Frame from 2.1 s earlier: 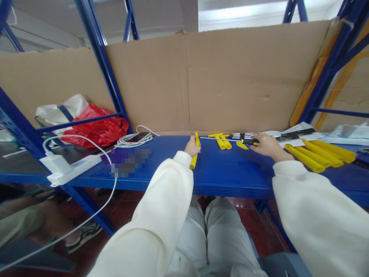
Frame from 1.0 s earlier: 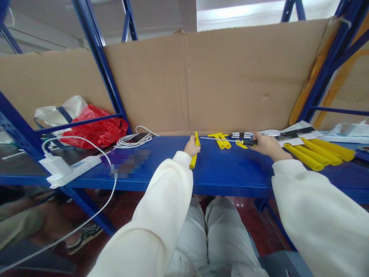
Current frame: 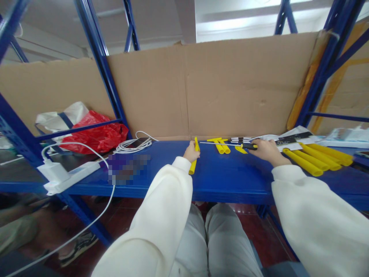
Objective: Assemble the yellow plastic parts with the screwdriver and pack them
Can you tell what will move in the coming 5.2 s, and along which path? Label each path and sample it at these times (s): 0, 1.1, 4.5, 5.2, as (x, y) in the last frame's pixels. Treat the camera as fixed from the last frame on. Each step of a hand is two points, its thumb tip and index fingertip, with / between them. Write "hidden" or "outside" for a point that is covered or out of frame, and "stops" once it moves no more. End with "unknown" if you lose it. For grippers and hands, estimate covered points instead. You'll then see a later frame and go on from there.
black-handled screwdriver: (241, 145) (231, 157) stops
yellow T-shaped scraper handle: (195, 157) (209, 151) (222, 137) (214, 150)
left hand: (198, 154)/(197, 144) (209, 155)/(216, 142) (222, 142)/(231, 125) (211, 153)/(228, 146)
right hand: (248, 148)/(249, 147) (224, 150)/(226, 149) (245, 145)/(245, 148) (228, 147)/(231, 149)

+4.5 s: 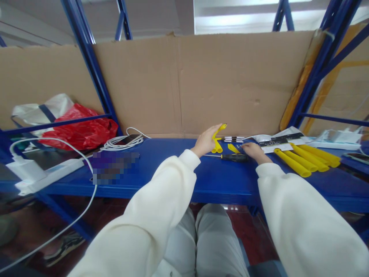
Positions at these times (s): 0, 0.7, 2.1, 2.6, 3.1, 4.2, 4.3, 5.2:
yellow T-shaped scraper handle: (215, 135) (207, 149) stops
small yellow clamp plate: hidden hidden hidden (219, 145) (221, 145) (236, 143) (236, 145) (229, 147)
left hand: (215, 141)/(224, 123) (204, 152)/(221, 146) (203, 154)/(222, 145) (204, 154)/(222, 147) (205, 155)/(223, 148) (202, 154)/(215, 143) stops
right hand: (239, 144)/(238, 147) (220, 146)/(224, 149) unknown

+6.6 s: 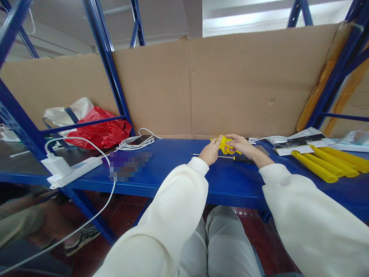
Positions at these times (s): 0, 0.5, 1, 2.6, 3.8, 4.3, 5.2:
yellow T-shaped scraper handle: (221, 144) (237, 148) (222, 139) (227, 145) stops
yellow T-shaped scraper handle: (313, 166) (313, 166) (313, 166) (313, 166) (307, 160) (228, 123) (213, 149)
black and white card sleeve: (292, 146) (292, 146) (292, 146) (292, 146) (292, 146) (221, 121) (206, 134)
left hand: (215, 150)/(224, 136) (239, 167)/(244, 153) (230, 146)/(226, 140) (224, 153)/(225, 150) (202, 144)/(205, 137) (210, 137)/(198, 125) (204, 131)/(208, 134)
right hand: (221, 141)/(221, 137) (243, 130)/(245, 131) (239, 130)/(242, 134) (233, 149)/(229, 148) (295, 157)/(295, 153) (231, 129)/(229, 122) (207, 140)/(208, 134)

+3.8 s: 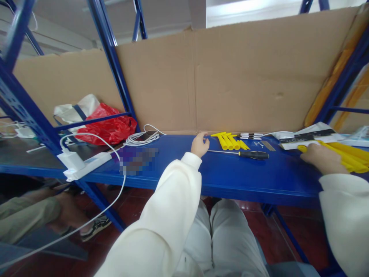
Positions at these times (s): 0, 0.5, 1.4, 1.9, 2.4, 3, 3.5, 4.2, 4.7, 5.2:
black-handled screwdriver: (240, 153) (240, 153) (240, 153) (240, 153) (240, 153) (240, 153) (240, 153) (240, 153) (244, 146) (249, 136)
yellow T-shaped scraper handle: (314, 155) (234, 118) (218, 144) (205, 139) (196, 141) (199, 145) (203, 150) (203, 151) stops
black and white card sleeve: (298, 142) (226, 116) (211, 130) (207, 133) (221, 130) (234, 130) (250, 129) (249, 132) stops
left hand: (207, 140)/(209, 133) (215, 133)/(203, 121) (209, 126)/(213, 130) (192, 124)/(198, 127) (193, 136)/(187, 133) (197, 140)/(196, 136) (206, 144)/(206, 140) (209, 145)/(210, 141) (210, 149)/(211, 144) (208, 148)/(209, 145)
right hand: (301, 152)/(302, 148) (236, 125)/(234, 118) (212, 136)/(213, 130) (214, 131)/(219, 138) (229, 128)/(234, 129) (242, 126)/(245, 127) (259, 129)/(259, 126) (242, 139)/(243, 137) (249, 149)/(247, 145) (258, 136)/(253, 134)

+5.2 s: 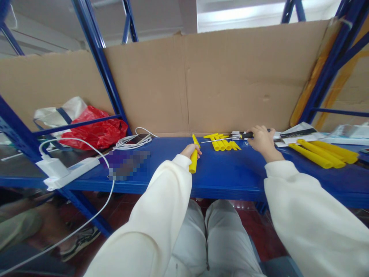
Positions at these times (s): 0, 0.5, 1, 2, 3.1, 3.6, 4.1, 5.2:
right hand: (248, 137)/(244, 135) (247, 138)/(243, 136) (249, 138)/(246, 135) (246, 143)/(247, 138) stops

